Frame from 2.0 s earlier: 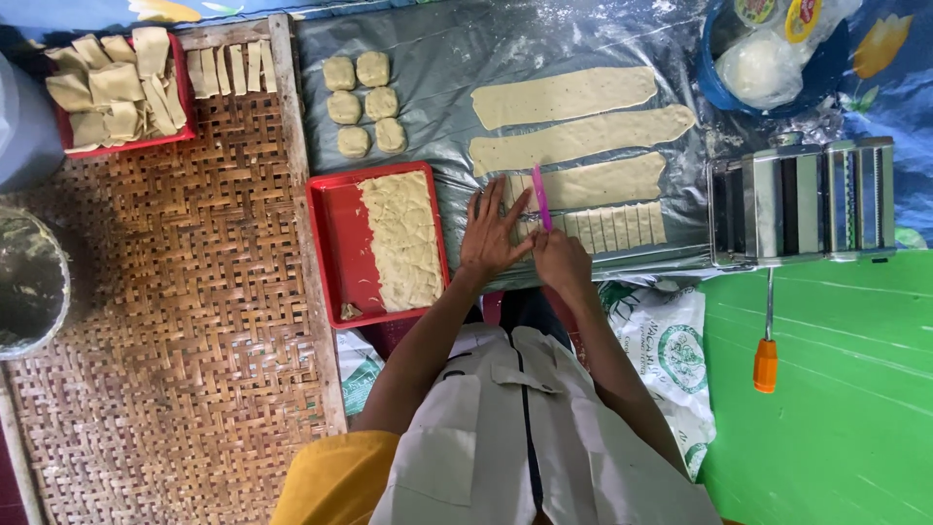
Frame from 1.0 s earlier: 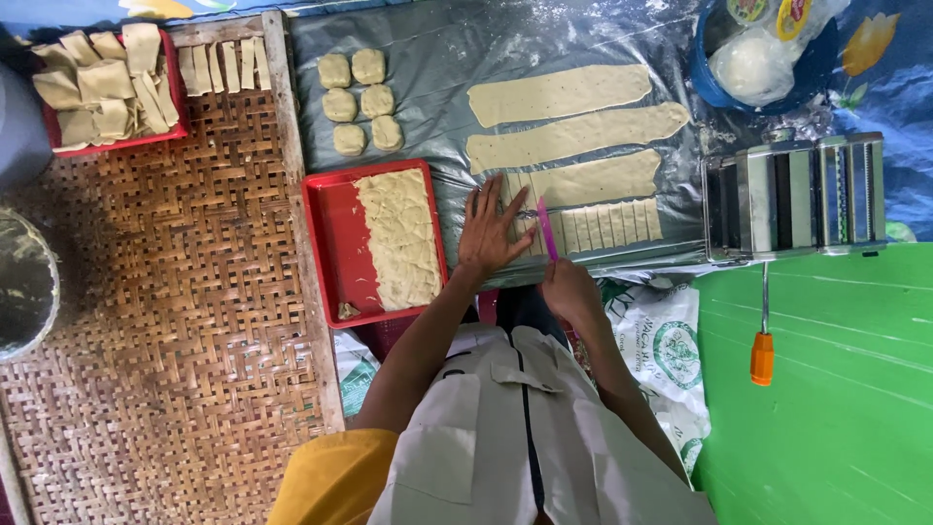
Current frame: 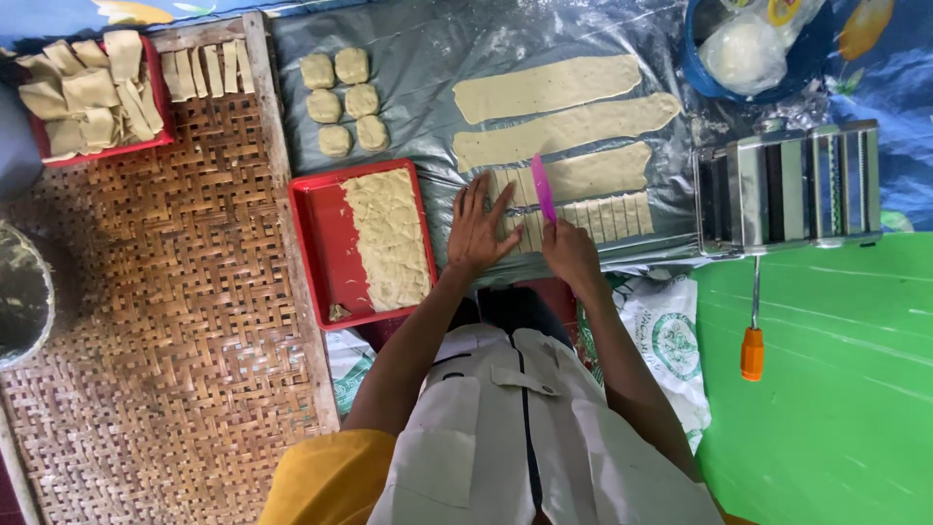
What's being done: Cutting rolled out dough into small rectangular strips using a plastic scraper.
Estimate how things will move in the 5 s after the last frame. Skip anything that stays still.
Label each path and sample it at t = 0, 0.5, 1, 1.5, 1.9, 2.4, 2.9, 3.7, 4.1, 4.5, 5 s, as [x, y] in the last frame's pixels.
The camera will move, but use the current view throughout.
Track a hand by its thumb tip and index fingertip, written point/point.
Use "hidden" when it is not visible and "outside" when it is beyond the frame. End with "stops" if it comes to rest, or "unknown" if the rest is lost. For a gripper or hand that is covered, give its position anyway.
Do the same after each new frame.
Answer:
pink plastic knife: [548, 207] [540, 203] [541, 204] [538, 203] [544, 215] [554, 239] [547, 219] [557, 210] stops
left hand: [523, 227]/[513, 185] [516, 227]/[503, 185] [517, 225]/[504, 183] [518, 224]/[503, 182] [516, 221]/[501, 181] [516, 222]/[500, 181] [516, 222]/[498, 182] [511, 213]/[507, 182] [542, 215]/[539, 178] stops
right hand: [546, 222]/[550, 233] [538, 218]/[544, 229] [540, 219]/[545, 230] [536, 219]/[539, 237] [540, 231]/[541, 251] [550, 258]/[552, 275] [543, 238]/[543, 258] [555, 228]/[560, 237] [553, 223]/[559, 232] [548, 220]/[555, 231] [548, 226]/[551, 234]

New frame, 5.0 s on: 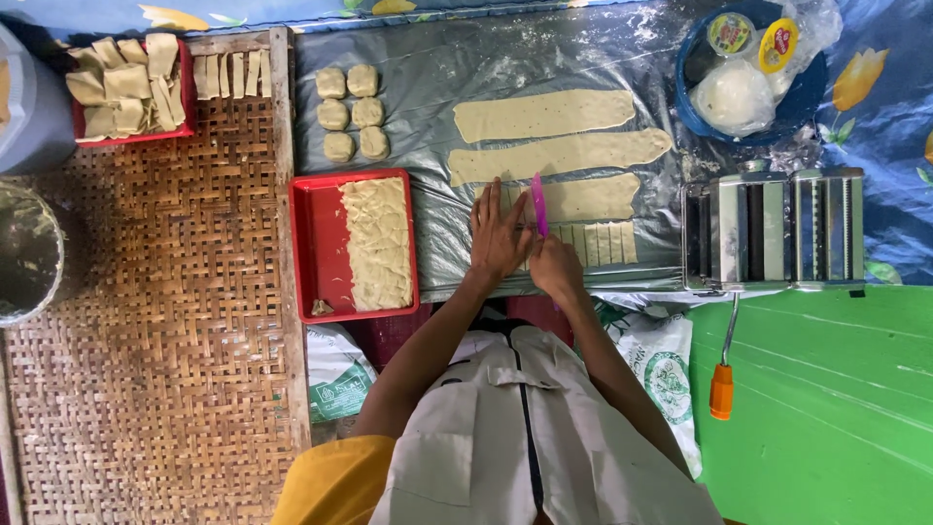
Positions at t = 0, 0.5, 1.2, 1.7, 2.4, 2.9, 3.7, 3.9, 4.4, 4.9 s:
pink plastic knife: [542, 223] [541, 229] [546, 247] [543, 234] [553, 223] [553, 220] [551, 216] [552, 219] [558, 242] [555, 234]
right hand: [537, 243]/[541, 252] [537, 242]/[539, 262] [541, 268]/[546, 288] [537, 251]/[543, 273] [553, 237]/[558, 248] [550, 235]/[556, 244] [545, 232]/[545, 255] [542, 233]/[546, 260] [553, 256]/[559, 278] [548, 248]/[556, 271]

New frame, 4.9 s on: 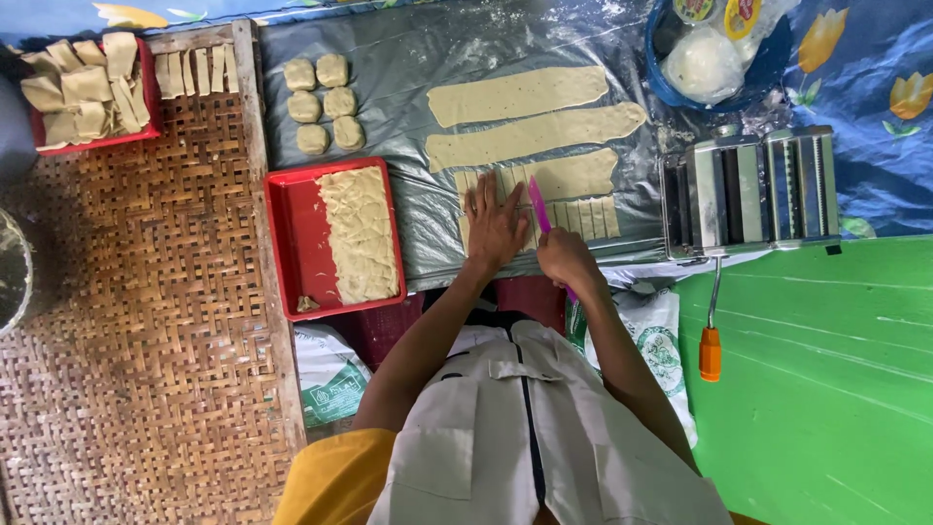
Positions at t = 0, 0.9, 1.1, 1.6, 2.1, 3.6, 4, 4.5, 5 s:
right hand: [537, 237]/[547, 259] [548, 246]/[554, 267] [548, 245]/[556, 266] [546, 248]/[557, 268] [540, 231]/[547, 254] [545, 220]/[550, 232] [555, 225]/[557, 247] [558, 248]/[566, 267] [551, 223]/[555, 250]

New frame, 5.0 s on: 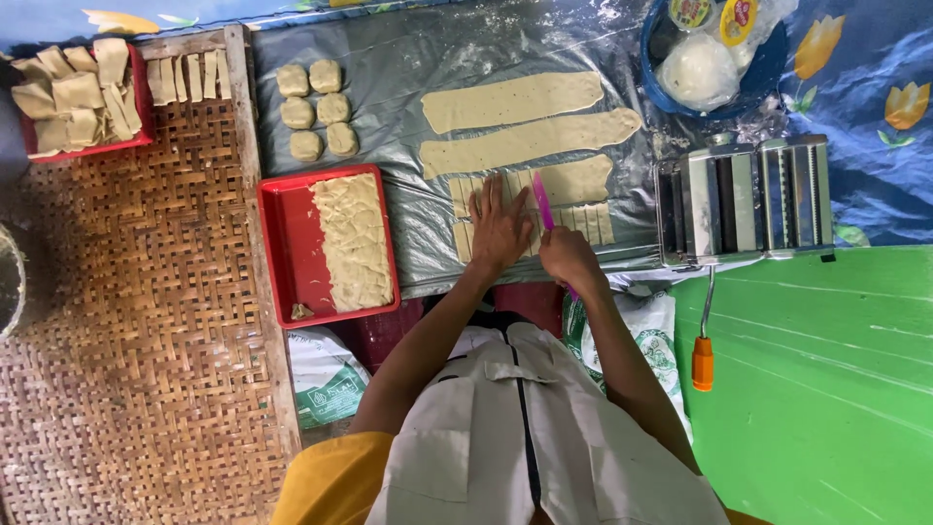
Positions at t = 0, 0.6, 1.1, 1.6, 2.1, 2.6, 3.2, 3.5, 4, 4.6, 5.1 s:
pink plastic knife: [547, 217] [559, 211] [570, 240] [575, 232] [572, 229] [569, 237] [559, 233] [562, 213] [561, 214] [560, 212] [561, 220]
right hand: [545, 232]/[549, 257] [556, 227]/[566, 241] [567, 255]/[579, 274] [575, 244]/[583, 261] [574, 243]/[586, 256] [566, 246]/[580, 265] [557, 245]/[569, 261] [565, 226]/[570, 242] [560, 229]/[569, 240] [561, 227]/[569, 237] [560, 232]/[567, 247]

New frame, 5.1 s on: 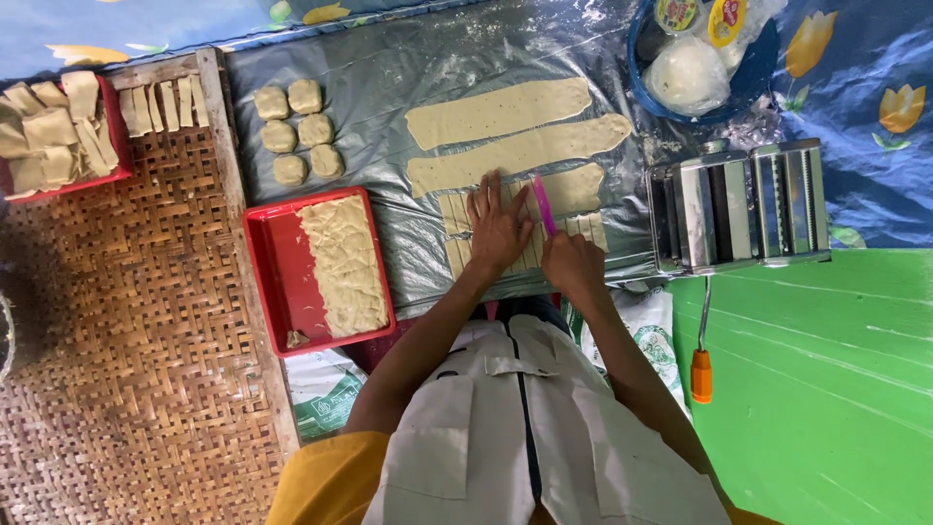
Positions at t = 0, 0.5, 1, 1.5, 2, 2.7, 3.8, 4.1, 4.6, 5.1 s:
pink plastic knife: [548, 222] [555, 236] [556, 235] [571, 235] [576, 242] [572, 239] [573, 235] [568, 239] [569, 238] [558, 224]
left hand: [529, 222]/[526, 190] [533, 224]/[530, 192] [529, 222]/[528, 193] [534, 226]/[530, 195] [548, 227]/[546, 220] [541, 226]/[536, 215] [531, 226]/[531, 211] stops
right hand: [548, 235]/[556, 248] [552, 249]/[562, 268] [552, 250]/[570, 264] [568, 248]/[582, 263] [575, 255]/[585, 273] [567, 254]/[581, 271] [570, 247]/[586, 266] [565, 253]/[578, 266] [570, 252]/[583, 265] [553, 237]/[574, 252]

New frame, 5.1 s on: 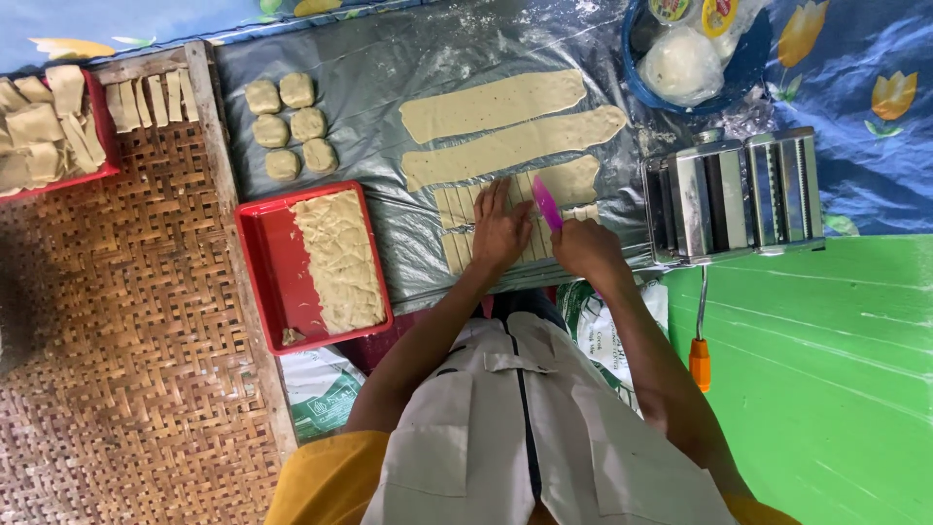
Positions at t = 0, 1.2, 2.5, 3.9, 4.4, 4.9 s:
pink plastic knife: [553, 217] [553, 206] [561, 234] stops
left hand: [527, 218]/[529, 206] [531, 210]/[533, 186] [529, 215]/[529, 191] [528, 219]/[534, 199] stops
right hand: [548, 230]/[568, 246] [552, 223]/[561, 235] [563, 253]/[576, 263] [564, 243]/[577, 258] stops

